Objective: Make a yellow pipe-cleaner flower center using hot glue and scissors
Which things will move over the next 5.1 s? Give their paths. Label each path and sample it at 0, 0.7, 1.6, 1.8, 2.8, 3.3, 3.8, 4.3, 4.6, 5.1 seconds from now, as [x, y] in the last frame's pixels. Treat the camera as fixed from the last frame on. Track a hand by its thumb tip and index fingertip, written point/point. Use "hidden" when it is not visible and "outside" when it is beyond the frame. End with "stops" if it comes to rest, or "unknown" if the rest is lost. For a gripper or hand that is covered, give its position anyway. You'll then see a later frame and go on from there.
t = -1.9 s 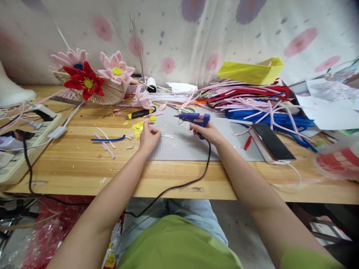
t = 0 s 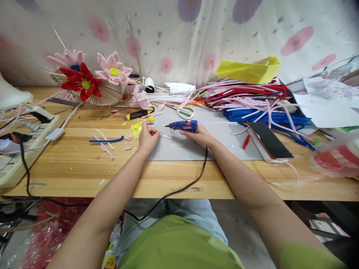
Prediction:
blue hot glue gun: [186, 126] [183, 128] [212, 117] stops
thin pale flower stem: [158, 132] [158, 131] [127, 118] [124, 118] [116, 118] [141, 125] [157, 129] [162, 130] stops
small yellow strip: [135, 134] [135, 134] [135, 134] [135, 134] [134, 133] [151, 130] [170, 128] [167, 128] stops
left hand: [160, 132]/[153, 125] [160, 131]/[154, 124] [132, 119]/[123, 117] [127, 118]/[118, 117] [117, 120]/[110, 119] [145, 121]/[136, 121] [160, 128]/[152, 124] [164, 129]/[156, 124] stops
right hand: [180, 132]/[178, 128] [178, 135]/[178, 132] [207, 125]/[215, 123] [190, 129]/[195, 132] [139, 128]/[134, 124] [158, 129]/[157, 123] [170, 129]/[174, 123] [167, 128]/[174, 125] stops

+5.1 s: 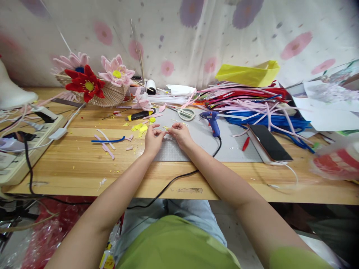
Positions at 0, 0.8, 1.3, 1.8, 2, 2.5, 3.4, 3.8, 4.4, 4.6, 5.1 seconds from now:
left hand: [166, 131]/[159, 126] [165, 132]/[159, 127] [165, 132]/[159, 126] [164, 134]/[159, 126] [163, 133]/[158, 125] [165, 130]/[158, 122] [162, 126]/[156, 122] [163, 128]/[153, 123] [162, 128]/[152, 124] stops

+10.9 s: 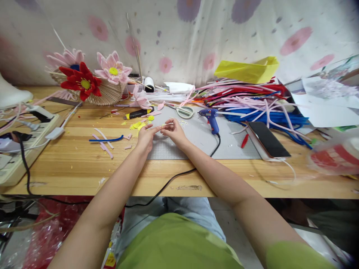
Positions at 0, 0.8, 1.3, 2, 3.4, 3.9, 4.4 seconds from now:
right hand: [160, 131]/[167, 124] [162, 129]/[168, 124] [159, 131]/[166, 124] [160, 131]/[166, 125] [161, 130]/[168, 126] [188, 131]/[188, 130] [203, 124]/[209, 121]

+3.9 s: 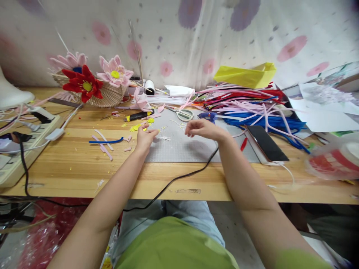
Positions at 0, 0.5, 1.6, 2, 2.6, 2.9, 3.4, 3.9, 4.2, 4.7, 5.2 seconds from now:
blue hot glue gun: [209, 117] [210, 119] [182, 131] [182, 131] [183, 130] [183, 130] [182, 132] [200, 121] [209, 117] [214, 118] [213, 120]
right hand: [188, 134]/[187, 133] [203, 127]/[208, 124] [177, 138]/[176, 135] [177, 138]/[175, 134] [177, 136]/[175, 132] [177, 137]/[175, 133] [178, 138]/[176, 135] [192, 125]/[195, 127] [201, 118]/[203, 125] [207, 121]/[211, 123] [211, 128]/[222, 128]

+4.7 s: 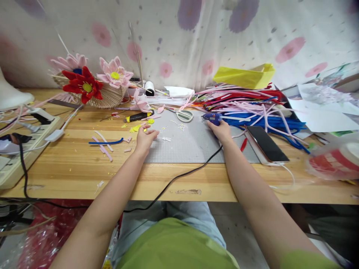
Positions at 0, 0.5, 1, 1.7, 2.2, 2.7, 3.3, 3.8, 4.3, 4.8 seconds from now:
thin pale flower stem: [160, 131] [159, 131] [162, 131] [161, 131] [163, 126] [167, 125] [162, 127] [147, 131] [160, 129] [159, 129]
small yellow strip: [163, 129] [163, 129] [164, 129] [163, 128] [164, 126] [165, 126] [161, 129] [149, 132] [158, 131] [159, 130]
left hand: [159, 131]/[150, 127] [159, 131]/[150, 124] [161, 131]/[151, 122] [161, 131]/[150, 122] [162, 125]/[156, 116] [169, 125]/[161, 116] [160, 126]/[162, 122] [146, 125]/[145, 122] [158, 128]/[159, 120] [158, 126]/[159, 125]
right hand: [207, 122]/[211, 123] [210, 129]/[221, 129] [188, 136]/[198, 139] [180, 135]/[185, 137] [182, 135]/[186, 138] [182, 135]/[185, 138] [181, 133]/[184, 135] [163, 130]/[161, 127] [163, 129]/[164, 123] [165, 123]/[168, 120]

